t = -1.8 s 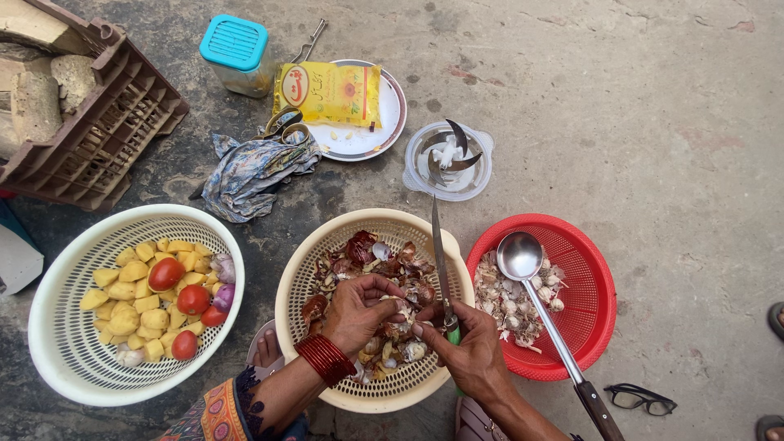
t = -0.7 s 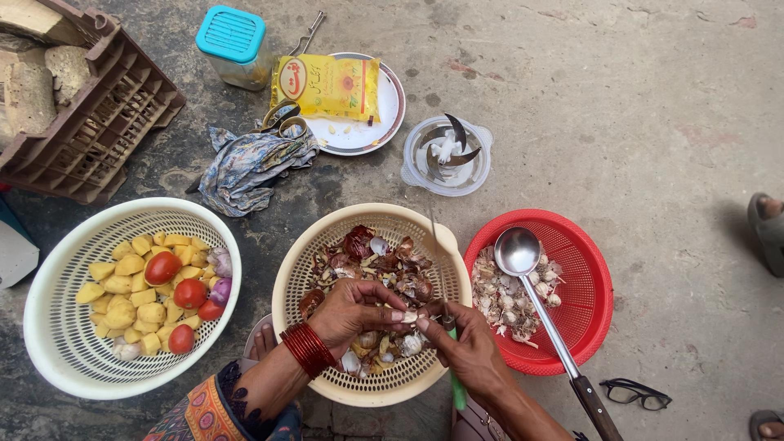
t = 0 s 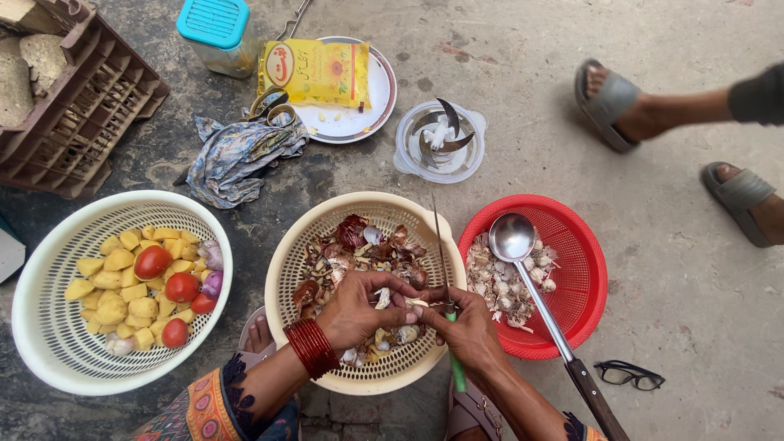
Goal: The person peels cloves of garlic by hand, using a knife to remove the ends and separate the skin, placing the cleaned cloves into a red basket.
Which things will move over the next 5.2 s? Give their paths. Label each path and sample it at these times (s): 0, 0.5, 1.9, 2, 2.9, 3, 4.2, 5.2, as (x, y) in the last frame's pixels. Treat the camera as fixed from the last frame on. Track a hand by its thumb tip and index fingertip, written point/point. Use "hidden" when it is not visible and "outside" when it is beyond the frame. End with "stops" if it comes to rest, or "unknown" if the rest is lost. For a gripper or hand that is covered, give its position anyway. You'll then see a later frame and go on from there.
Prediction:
green-handled knife: (446, 292) (450, 301) (420, 287) (419, 287) (419, 288) (417, 290) (414, 309) (447, 281)
garlic clove: (415, 303) (411, 310) (412, 307) (412, 309) (418, 309) (414, 309) (409, 318) (415, 293)
left hand: (411, 316)/(412, 300) (402, 312)/(398, 309) (410, 305)/(415, 301) (411, 308)/(416, 303) (409, 304)/(418, 301) (406, 301)/(418, 300) (410, 306)/(421, 304) (410, 286)/(415, 281)
right hand: (415, 315)/(420, 305) (418, 311)/(416, 297) (419, 305)/(438, 310) (420, 306)/(439, 311) (423, 304)/(433, 316) (421, 308)/(433, 317) (413, 322)/(433, 327) (420, 301)/(418, 291)

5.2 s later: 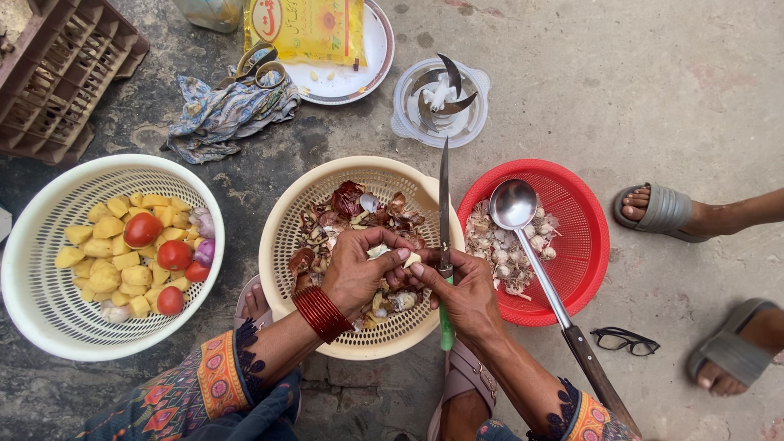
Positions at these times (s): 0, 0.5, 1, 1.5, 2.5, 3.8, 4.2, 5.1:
green-handled knife: (445, 247) (460, 252) (459, 259) (461, 253) (456, 253) (461, 257) (460, 258) (455, 253)
garlic clove: (412, 260) (422, 258) (419, 253) (424, 263) (426, 258) (430, 263) (426, 267) (422, 270)
left hand: (406, 252)/(412, 247) (414, 267)/(415, 257) (408, 255)/(409, 252) (413, 263)/(415, 263) (413, 252)/(406, 253) (405, 256)/(417, 245) (418, 276)/(406, 270) (421, 280)/(406, 273)
right hand: (417, 267)/(415, 258) (428, 266)/(426, 260) (429, 274)/(427, 258) (432, 272)/(428, 261) (435, 264)/(425, 248) (434, 272)/(429, 260) (432, 275)/(426, 265) (427, 276)/(422, 270)

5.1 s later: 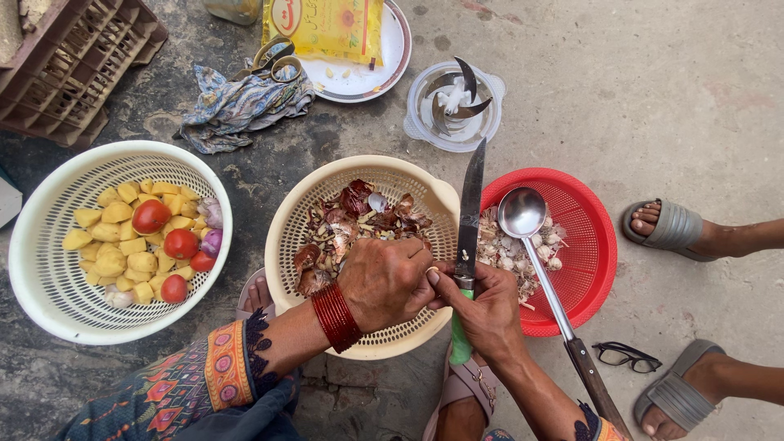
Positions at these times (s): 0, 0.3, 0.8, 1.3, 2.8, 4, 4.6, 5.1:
green-handled knife: (466, 255) (467, 257) (473, 255) (486, 252) (486, 264) (469, 263) (470, 279) (470, 249)
garlic clove: (431, 271) (434, 270) (437, 270) (438, 263) (433, 263) (389, 152) hidden hidden
left hand: (431, 281)/(416, 273) (421, 267)/(413, 274) (412, 261)/(413, 265) (428, 266)/(419, 264) (430, 262)/(422, 267) (386, 157)/(378, 158) (406, 205)/(408, 198) (415, 257)/(418, 243)
right hand: (436, 277)/(431, 271) (438, 274)/(429, 263) (444, 273)/(435, 256) (443, 277)/(442, 259) (441, 272)/(437, 251) (449, 268)/(435, 263) (444, 271)/(436, 264) (435, 246)/(425, 261)

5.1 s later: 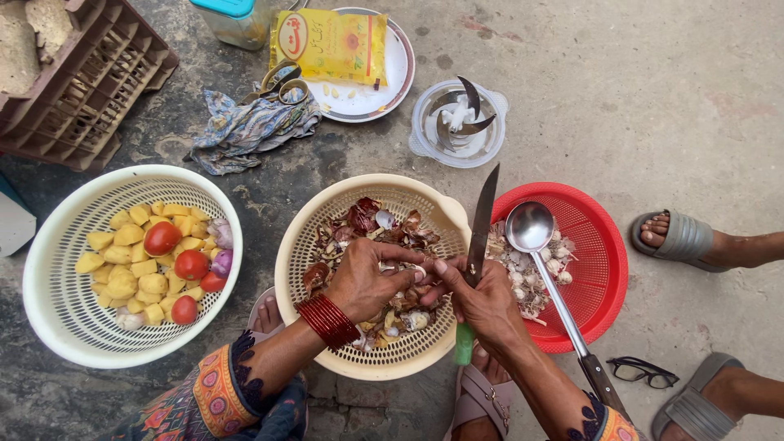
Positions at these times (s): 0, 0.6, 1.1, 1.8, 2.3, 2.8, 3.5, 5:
green-handled knife: (474, 266) (453, 273) (440, 252) (452, 242) (444, 243) (462, 260) (460, 259) (479, 246)
garlic clove: (418, 273) (410, 258) (415, 249) (436, 260) (436, 263) (427, 260) (431, 274) (437, 273)
left hand: (420, 275)/(423, 260) (402, 260)/(402, 261) (408, 251)/(410, 252) (430, 260)/(436, 257) (433, 268)/(432, 267) (423, 264)/(422, 261) (428, 275)/(416, 272) (434, 270)/(424, 272)
right hand: (440, 264)/(430, 279) (449, 283)/(456, 280) (455, 260)/(444, 276) (444, 256)/(431, 263) (444, 259)/(441, 282) (436, 285)/(441, 277) (436, 277)/(431, 265) (438, 277)/(438, 264)

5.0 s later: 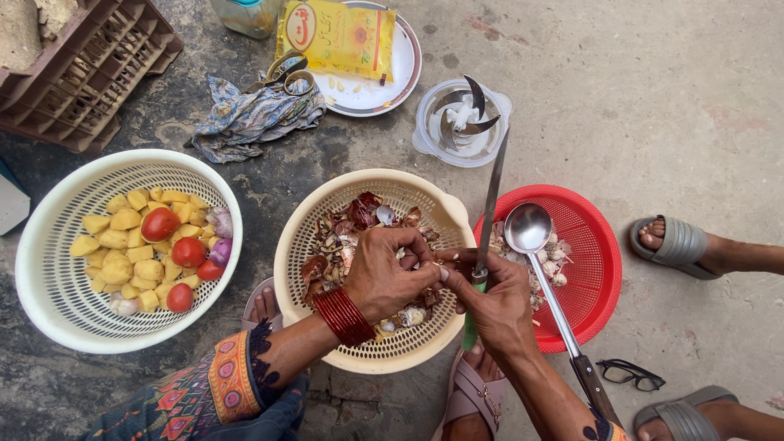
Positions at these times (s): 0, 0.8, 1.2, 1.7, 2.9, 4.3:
green-handled knife: (484, 245) (488, 244) (491, 250) (491, 251) (481, 257) (455, 250)
left hand: (439, 267)/(428, 269) (438, 262)/(426, 260) (433, 255)/(425, 261) (429, 270)/(425, 261) (363, 260)/(367, 268) (357, 146)/(390, 166)

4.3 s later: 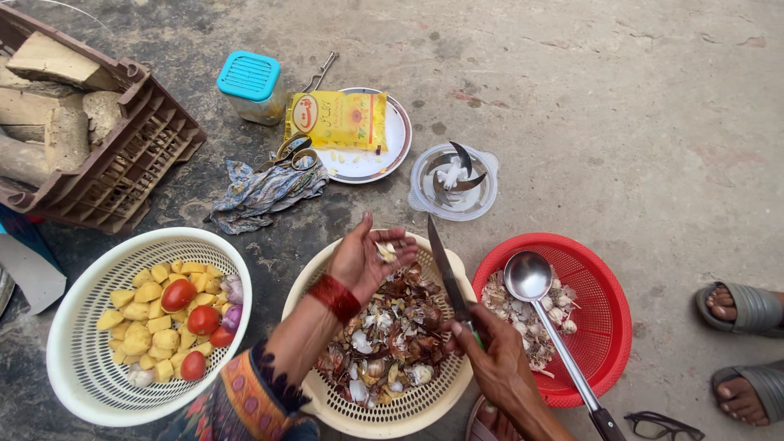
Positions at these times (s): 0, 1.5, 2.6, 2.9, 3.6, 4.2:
green-handled knife: (461, 309) (456, 323) (431, 318) (428, 313) (456, 318) (477, 305)
garlic clove: (387, 252) (420, 303) (427, 334) (429, 332) (421, 314) (432, 314)
left hand: (363, 215)/(394, 231) (420, 310)/(420, 302) (424, 334)/(426, 328) (426, 335)/(431, 331) (415, 318)/(416, 311) (429, 313)/(429, 313)
right hand: (453, 328)/(450, 316) (445, 320)/(443, 336) (435, 324)/(424, 350) (437, 322)/(427, 358) (431, 335)/(431, 328) (440, 319)/(440, 311)

